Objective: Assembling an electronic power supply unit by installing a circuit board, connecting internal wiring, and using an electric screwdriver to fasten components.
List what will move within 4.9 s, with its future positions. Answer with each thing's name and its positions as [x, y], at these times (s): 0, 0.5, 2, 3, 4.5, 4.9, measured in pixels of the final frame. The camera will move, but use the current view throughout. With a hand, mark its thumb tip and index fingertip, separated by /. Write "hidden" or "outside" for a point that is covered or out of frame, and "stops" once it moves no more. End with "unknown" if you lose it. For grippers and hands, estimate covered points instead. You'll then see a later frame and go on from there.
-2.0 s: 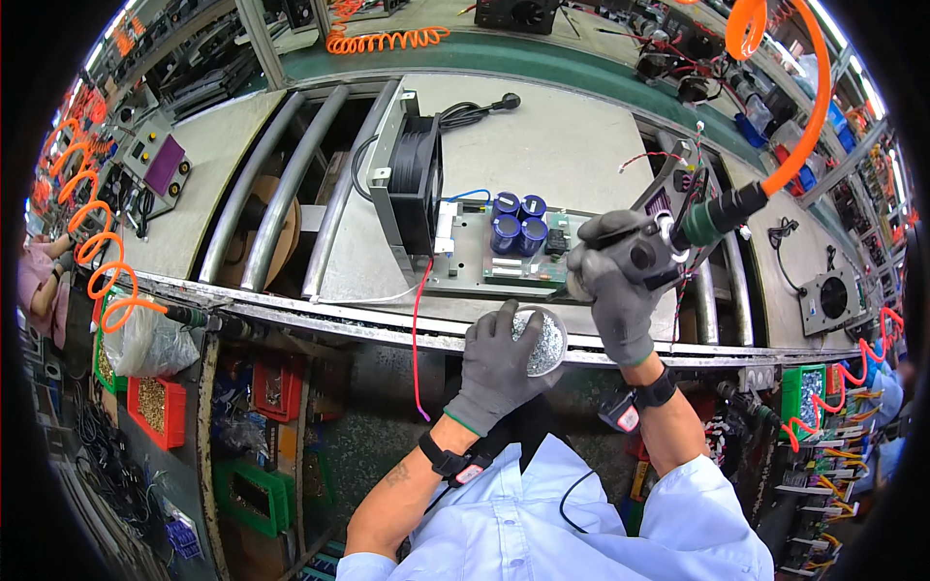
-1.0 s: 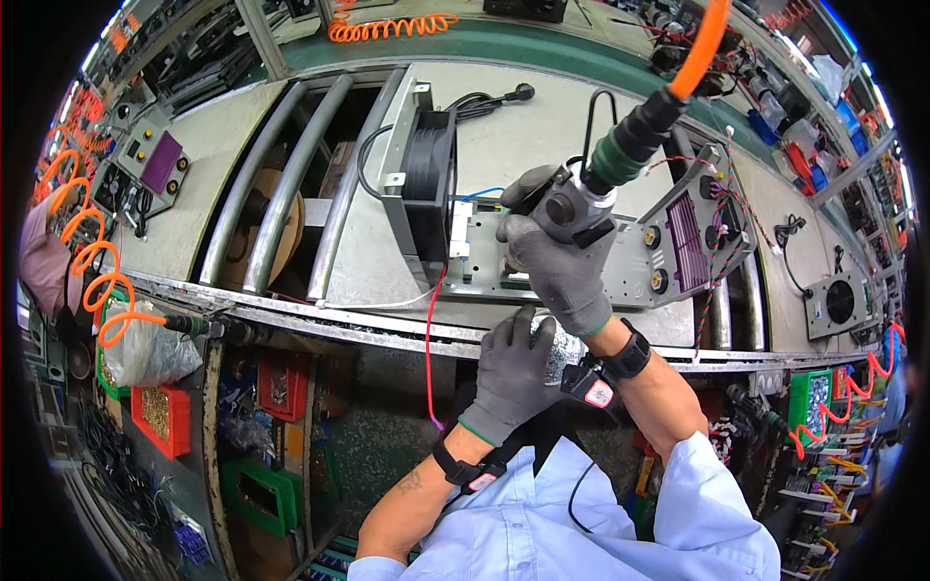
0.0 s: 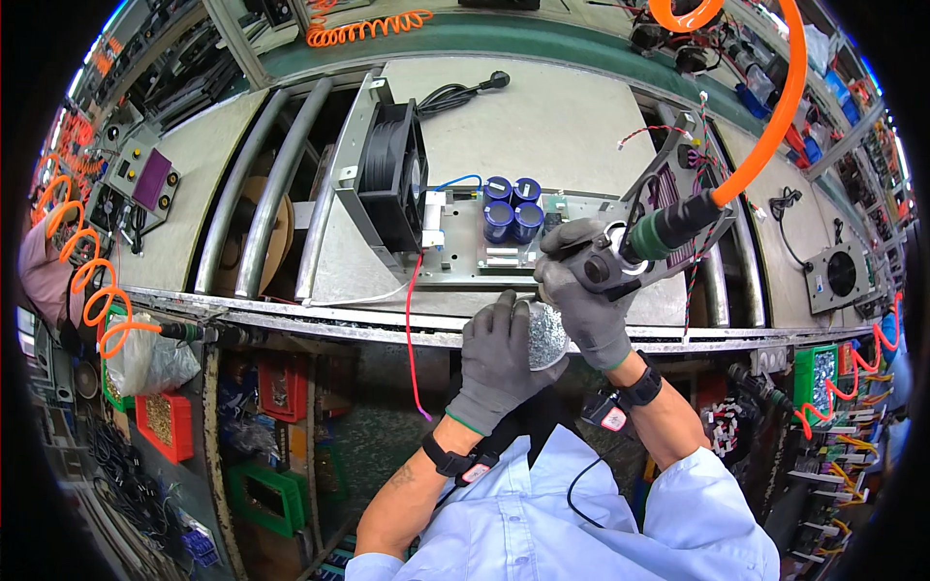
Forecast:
pneumatic screwdriver with orange hose: [622, 253] [669, 194] [618, 243] [486, 73] outside outside
right hand: [551, 264]/[566, 235] [582, 215]/[597, 197] [541, 261]/[555, 229] [466, 106]/[474, 91] outside [513, 7]/outside

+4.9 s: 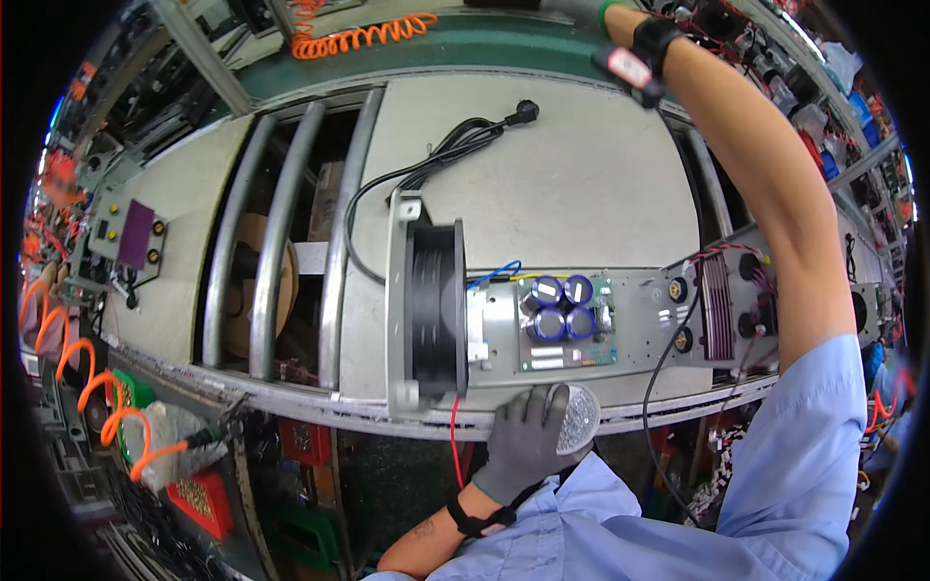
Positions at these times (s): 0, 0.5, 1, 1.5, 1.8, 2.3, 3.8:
small round dish of screws: [573, 418] [421, 524] [260, 576] [237, 552] stops
yellow-green ground wire: [535, 276] [525, 277] [514, 279] [501, 280] [531, 296] [519, 304] [556, 327]
black-sleeved power cord leads: hidden hidden hidden [480, 282] [497, 294] [488, 294] [522, 329]
left hand: [585, 437]/[564, 390] [448, 527]/[386, 518] [274, 567]/outside [240, 538]/[214, 552] [466, 467]/[455, 441] [506, 287]/[507, 321] [527, 374]/[532, 374]
right hand: [540, 19]/[554, 6] [503, 264]/[507, 243] [502, 214]/[509, 201] [536, 295]/[528, 266] [562, 319]/[568, 324] [542, 325]/[550, 343] [542, 393]/[558, 405]

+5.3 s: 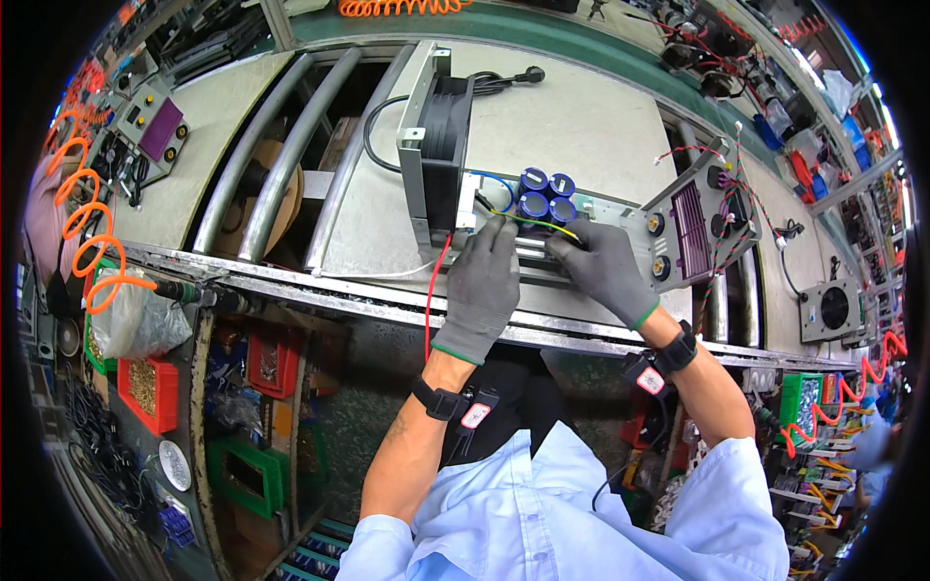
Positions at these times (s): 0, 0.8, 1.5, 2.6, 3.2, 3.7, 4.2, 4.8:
yellow-green ground wire: [535, 222] [535, 222] [535, 222] [544, 231] [505, 189] [477, 179] [471, 195] [473, 197]
black-sleeved power cord leads: [494, 214] [496, 208] [501, 210] [507, 213] [488, 206] [471, 202] [451, 208] [454, 200]
left hand: [509, 249]/[510, 225] [521, 243]/[517, 222] [511, 238]/[513, 223] [511, 242]/[514, 227] [509, 249]/[505, 229] [491, 255]/[488, 215] [475, 252]/[468, 238] [472, 244]/[473, 227]
right hand: [552, 244]/[557, 243] [569, 261]/[571, 245] [562, 256]/[555, 245] [560, 259]/[558, 246] [502, 145]/[500, 143] [460, 140]/[453, 143] [478, 145]/[479, 145] [522, 118]/[535, 112]

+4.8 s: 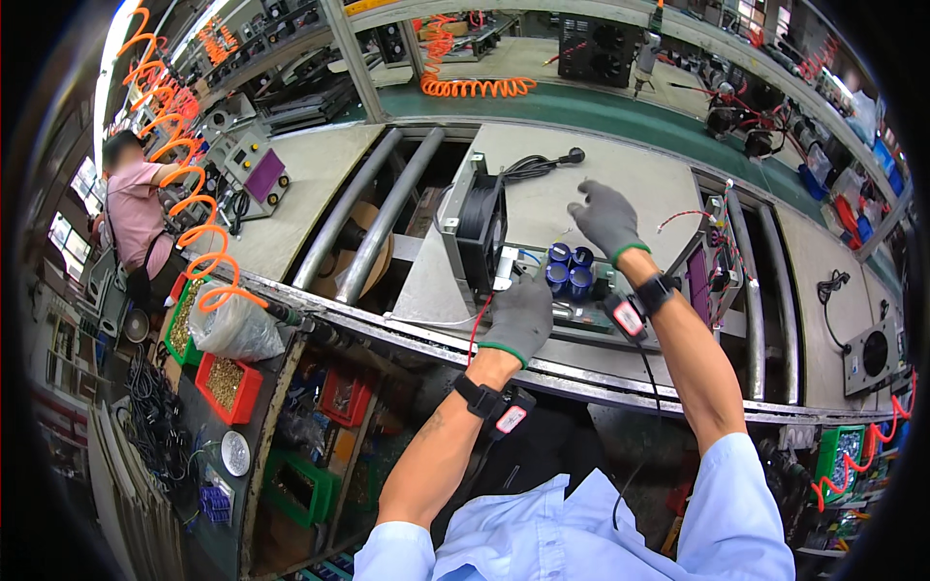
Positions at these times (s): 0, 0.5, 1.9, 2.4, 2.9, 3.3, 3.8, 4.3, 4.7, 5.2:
black-sleeved power cord leads: [517, 272] [560, 279] stops
white wire with connector: [436, 322] [505, 330] [574, 293] [582, 272] [580, 259] [583, 259] [584, 260] stops
red wire with connector: [474, 331] [474, 331] [474, 331] [474, 331] [474, 331] [509, 342] [542, 353] [559, 327] [588, 300] [580, 300]
left hand: [531, 308]/[533, 295] [467, 341]/[459, 327] [561, 326]/[566, 301] [559, 309]/[561, 278] [562, 308]/[558, 274] [545, 322]/[548, 291] [534, 349]/[541, 350] [564, 334]/[559, 338] [593, 325]/[591, 323] [581, 338]/[583, 326]
right hand: [574, 202]/[585, 196] [543, 338]/[542, 328] [591, 362]/[598, 375] [597, 338]/[596, 349] [607, 304]/[608, 316] [590, 312]/[614, 311] [592, 311]/[607, 304] [602, 373]/[603, 368] [649, 314]/[650, 312] [638, 299]/[638, 298]

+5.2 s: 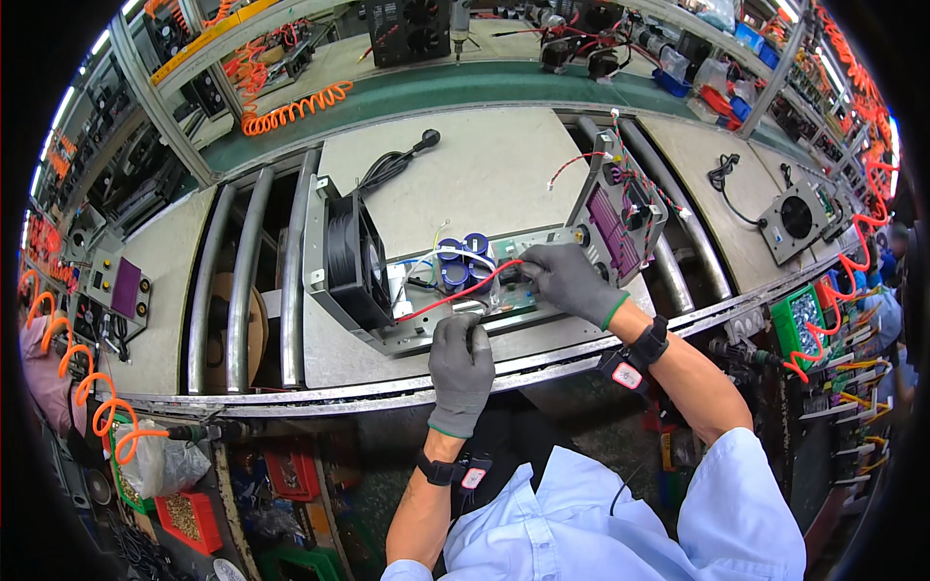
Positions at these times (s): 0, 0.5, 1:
left hand: [477, 333]/[473, 320] [473, 331]/[470, 320] [457, 327]/[447, 309]
right hand: [522, 267]/[521, 265] [520, 275]/[522, 275] [535, 380]/[546, 363]

